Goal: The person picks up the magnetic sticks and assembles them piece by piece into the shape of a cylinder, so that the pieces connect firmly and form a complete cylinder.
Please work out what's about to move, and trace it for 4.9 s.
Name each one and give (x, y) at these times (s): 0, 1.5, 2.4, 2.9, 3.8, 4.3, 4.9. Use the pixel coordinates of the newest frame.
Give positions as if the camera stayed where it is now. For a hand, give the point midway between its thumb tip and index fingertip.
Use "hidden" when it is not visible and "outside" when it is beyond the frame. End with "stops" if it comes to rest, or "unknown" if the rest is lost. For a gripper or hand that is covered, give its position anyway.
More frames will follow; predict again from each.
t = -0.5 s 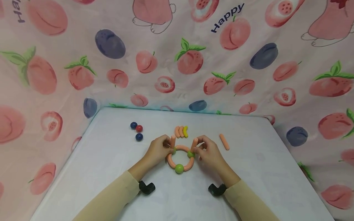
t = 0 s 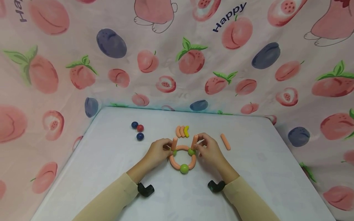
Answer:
straight peach magnetic stick: (194, 142) (190, 139) (189, 140) (188, 139) (183, 139) (176, 139) (174, 139)
straight peach magnetic stick: (226, 142) (222, 141) (195, 154) (192, 158) (195, 155) (195, 148) (195, 144)
left hand: (176, 150) (174, 151) (173, 155) (173, 156) (174, 162) (175, 166) (148, 138)
right hand: (195, 142) (223, 140) (194, 155) (191, 160) (193, 159) (193, 151) (193, 146)

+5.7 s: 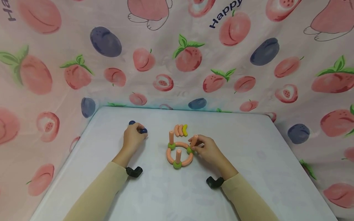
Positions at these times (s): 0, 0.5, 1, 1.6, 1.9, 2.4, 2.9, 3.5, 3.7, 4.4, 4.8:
straight peach magnetic stick: (171, 138) (171, 137) (171, 138) (171, 138) (172, 138) (172, 138) (172, 138) (170, 138) (169, 138) (167, 139) (164, 141)
straight peach magnetic stick: (194, 141) (194, 141) (194, 142) (194, 141) (193, 142) (193, 142) (193, 140) (191, 139) (190, 139) (188, 139) (185, 138)
dark blue magnetic ball: (144, 131) (155, 134) (166, 127) (172, 128) (173, 129) (172, 129) (172, 129) (170, 129) (169, 130) (167, 130) (164, 132)
red magnetic ball: (138, 127) (138, 127) (138, 127) (138, 127) (138, 127) (138, 127) (138, 127) (138, 127) (137, 127) (140, 131) (148, 130)
left hand: (146, 131) (156, 133) (168, 126) (173, 127) (174, 128) (175, 128) (166, 128) (141, 125) (138, 125) (143, 129) (150, 128)

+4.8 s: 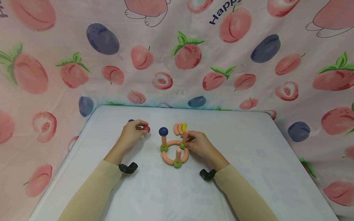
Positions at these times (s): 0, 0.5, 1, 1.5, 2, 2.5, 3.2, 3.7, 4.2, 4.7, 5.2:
ring base of peach magnetic sticks and green balls: (175, 153) (172, 155) (170, 157) (169, 157) (169, 157) (169, 157) (169, 159) stops
straight peach magnetic stick: (164, 140) (160, 142) (158, 144) stops
straight peach magnetic stick: (185, 138) (181, 139) (179, 140) (179, 141) (178, 141) (179, 142) (180, 145) stops
dark blue magnetic ball: (163, 131) (160, 134) (157, 136) (156, 138) (156, 138) (156, 135) (157, 135) (158, 136) stops
red magnetic ball: (147, 129) (163, 123) (174, 125) (178, 132) (179, 133) (180, 133) (181, 136) (181, 139) stops
left hand: (149, 127) (164, 121) (175, 124) (181, 132) (180, 129) (152, 128) (160, 149) stops
right hand: (184, 143) (180, 144) (178, 146) (179, 147) (179, 147) (178, 148) (179, 150) (180, 153) stops

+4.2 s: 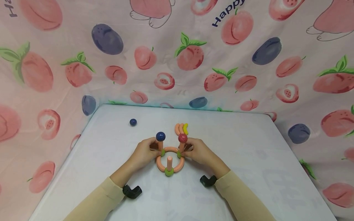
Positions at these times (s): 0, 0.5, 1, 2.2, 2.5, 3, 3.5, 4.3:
right hand: (181, 153) (181, 153) (182, 153) (188, 130) (186, 131) (189, 131) (187, 130) (184, 121)

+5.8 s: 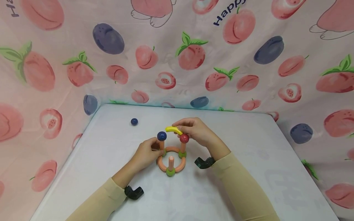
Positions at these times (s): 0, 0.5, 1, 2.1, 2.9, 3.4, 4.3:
straight peach magnetic stick: (162, 145) (162, 144) (162, 146) (161, 153) (161, 156) (161, 156) (165, 159)
straight peach magnetic stick: (183, 147) (184, 147) (184, 147) (183, 148) (179, 143) (174, 139) (174, 140)
dark blue magnetic ball: (161, 136) (161, 135) (161, 136) (160, 144) (160, 146) (160, 147) (165, 150)
red magnetic ball: (184, 138) (185, 139) (185, 138) (184, 139) (180, 134) (175, 130) (174, 131)
yellow curved magnetic stick: (174, 130) (174, 131) (174, 131) (171, 134) (167, 135) (163, 133) (164, 136)
left hand: (166, 149) (166, 148) (165, 149) (164, 157) (163, 161) (163, 161) (162, 164)
right hand: (176, 127) (176, 128) (184, 126) (187, 149) (182, 146) (179, 140) (191, 155)

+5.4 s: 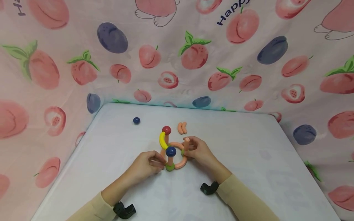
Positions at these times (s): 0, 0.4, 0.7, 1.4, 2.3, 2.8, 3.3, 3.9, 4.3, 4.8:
ring base of peach magnetic sticks and green balls: (174, 155) (172, 155) (171, 156) (168, 156) (166, 157) stops
straight peach magnetic stick: (166, 139) (165, 139) (163, 140) (158, 141) stops
red magnetic ball: (166, 130) (164, 131) (162, 132) (157, 134) stops
dark blue magnetic ball: (137, 121) (137, 121) (137, 121) (137, 120) (159, 117) (173, 128) (175, 133) stops
yellow curved magnetic stick: (163, 141) (161, 142) (159, 143) (157, 147) stops
left hand: (164, 164) (148, 144) (137, 130) (140, 118) (161, 115) (175, 126) (178, 132) (178, 131) (166, 120) (154, 139)
right hand: (184, 146) (181, 144) (180, 143) (176, 142) (173, 143) stops

